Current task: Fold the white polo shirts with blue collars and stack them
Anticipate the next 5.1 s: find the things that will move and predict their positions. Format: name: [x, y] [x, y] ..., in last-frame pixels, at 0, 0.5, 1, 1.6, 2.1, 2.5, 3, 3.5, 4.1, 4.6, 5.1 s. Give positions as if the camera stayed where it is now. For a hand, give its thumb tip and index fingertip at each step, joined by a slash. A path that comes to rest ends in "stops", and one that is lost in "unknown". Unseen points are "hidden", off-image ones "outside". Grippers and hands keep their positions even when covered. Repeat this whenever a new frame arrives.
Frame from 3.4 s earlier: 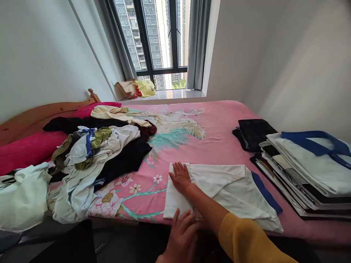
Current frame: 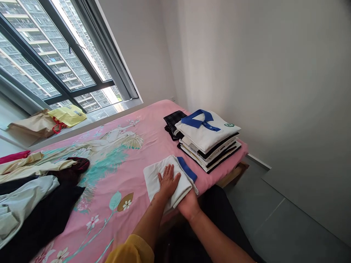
white polo shirt with blue collar: [170, 181] [171, 181] [170, 181] [170, 183] [169, 183] [169, 182] [169, 187] [169, 187] [166, 187] [166, 184] [156, 190]
left hand: [178, 173]/[173, 165] [166, 211]/[173, 194] [168, 206]/[174, 193] [174, 211]/[178, 196] [171, 212]/[178, 199] [167, 206]/[164, 191] [166, 177]/[161, 166] unknown
right hand: [184, 180]/[172, 175] [183, 202]/[182, 196] [173, 202]/[172, 200] [176, 207]/[171, 216] [159, 189]/[157, 180] [169, 182]/[170, 169] [170, 186]/[171, 173] [171, 186]/[172, 173] [174, 181]/[173, 171] [172, 179]/[172, 169] [172, 169]/[167, 171]

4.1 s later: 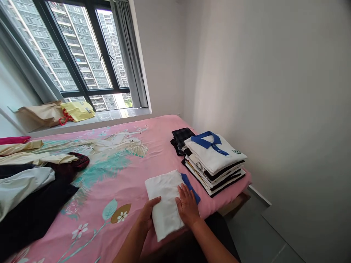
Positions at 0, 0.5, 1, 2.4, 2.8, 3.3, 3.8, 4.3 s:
white polo shirt with blue collar: [170, 202] [171, 199] [161, 204] [162, 210] [163, 213] [163, 213] [162, 214] [164, 212]
left hand: [162, 198]/[166, 196] [164, 193]/[163, 186] [163, 243]/[171, 216] [140, 243]/[134, 258] [143, 250]/outside [139, 244]/[134, 260] [143, 206]/[146, 194] [134, 199]/[134, 193]
right hand: [178, 198]/[178, 186] [177, 195]/[177, 185] [181, 184]/[173, 186] [186, 214]/[190, 223] [189, 217]/[193, 227] [187, 216]/[190, 224] [174, 186]/[174, 179] [176, 182]/[174, 179]

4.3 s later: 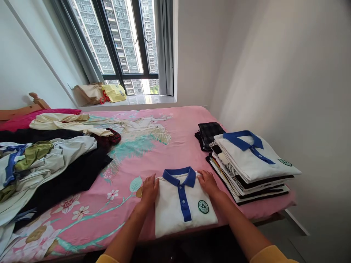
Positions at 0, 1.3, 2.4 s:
white polo shirt with blue collar: [184, 200] [182, 197] [211, 176]
left hand: [157, 180]/[157, 175] [177, 223]/[175, 200] [188, 172]/[186, 169]
right hand: [200, 176]/[197, 172] [191, 209]/[193, 191] [242, 162]/[233, 153]

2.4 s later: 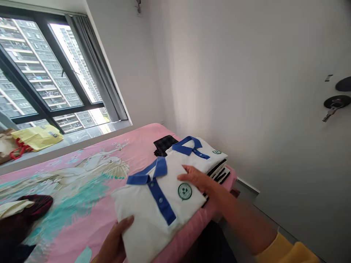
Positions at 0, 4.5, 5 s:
white polo shirt with blue collar: [160, 207] hidden [197, 162]
right hand: [178, 179]/[174, 171] outside outside

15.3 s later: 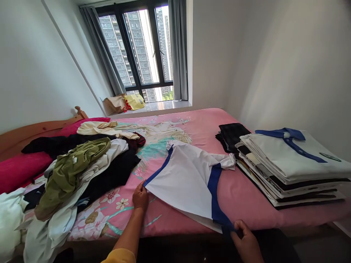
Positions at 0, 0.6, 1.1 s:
white polo shirt with blue side panels: [184, 183] [188, 194] [189, 197]
left hand: [147, 184]/[145, 181] [137, 219]/[138, 210] [142, 224]/[144, 221]
right hand: [232, 231]/[235, 232] [253, 234]/[254, 234] [258, 245]/[254, 239]

